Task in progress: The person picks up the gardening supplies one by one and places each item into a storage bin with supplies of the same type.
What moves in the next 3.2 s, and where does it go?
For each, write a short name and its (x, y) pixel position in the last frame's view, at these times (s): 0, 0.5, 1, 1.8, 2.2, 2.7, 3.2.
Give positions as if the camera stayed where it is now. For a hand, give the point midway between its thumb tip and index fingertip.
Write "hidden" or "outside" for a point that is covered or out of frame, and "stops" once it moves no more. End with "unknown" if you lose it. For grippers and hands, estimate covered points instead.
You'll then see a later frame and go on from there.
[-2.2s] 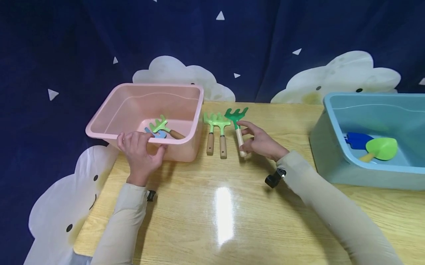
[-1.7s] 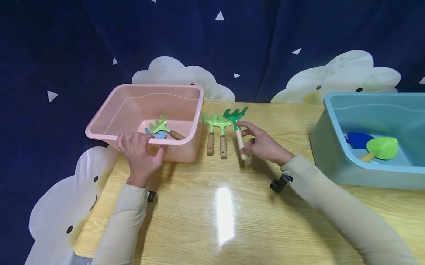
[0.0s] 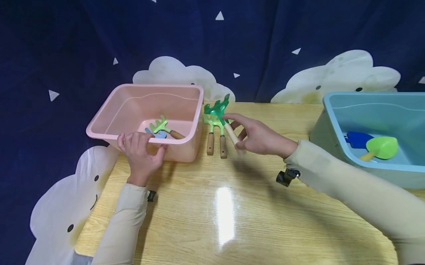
dark green rake with pale handle: (226, 125) (222, 118) (218, 112) (208, 105) (202, 98) (183, 93) (166, 89)
right hand: (232, 132) (228, 124) (224, 119) (215, 112) (209, 103) (193, 97) (175, 94)

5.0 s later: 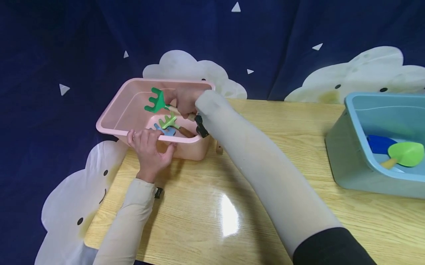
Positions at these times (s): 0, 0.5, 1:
dark green rake with pale handle: (169, 108) (170, 109) (178, 134)
right hand: (179, 110) (178, 108) (179, 94)

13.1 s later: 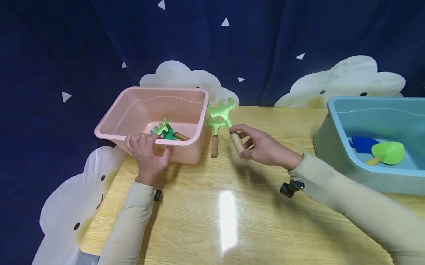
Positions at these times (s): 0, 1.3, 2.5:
wide light green rake with wooden handle: (232, 131) (215, 116) (187, 96)
right hand: (237, 143) (223, 125) (195, 107)

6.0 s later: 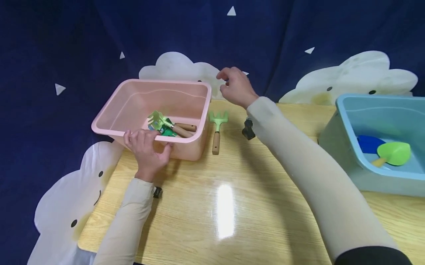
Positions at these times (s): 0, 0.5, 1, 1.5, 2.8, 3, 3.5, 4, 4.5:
right hand: (222, 81) (239, 111) (228, 131) (221, 139) (223, 140) (222, 138) (223, 134) (224, 138) (225, 139)

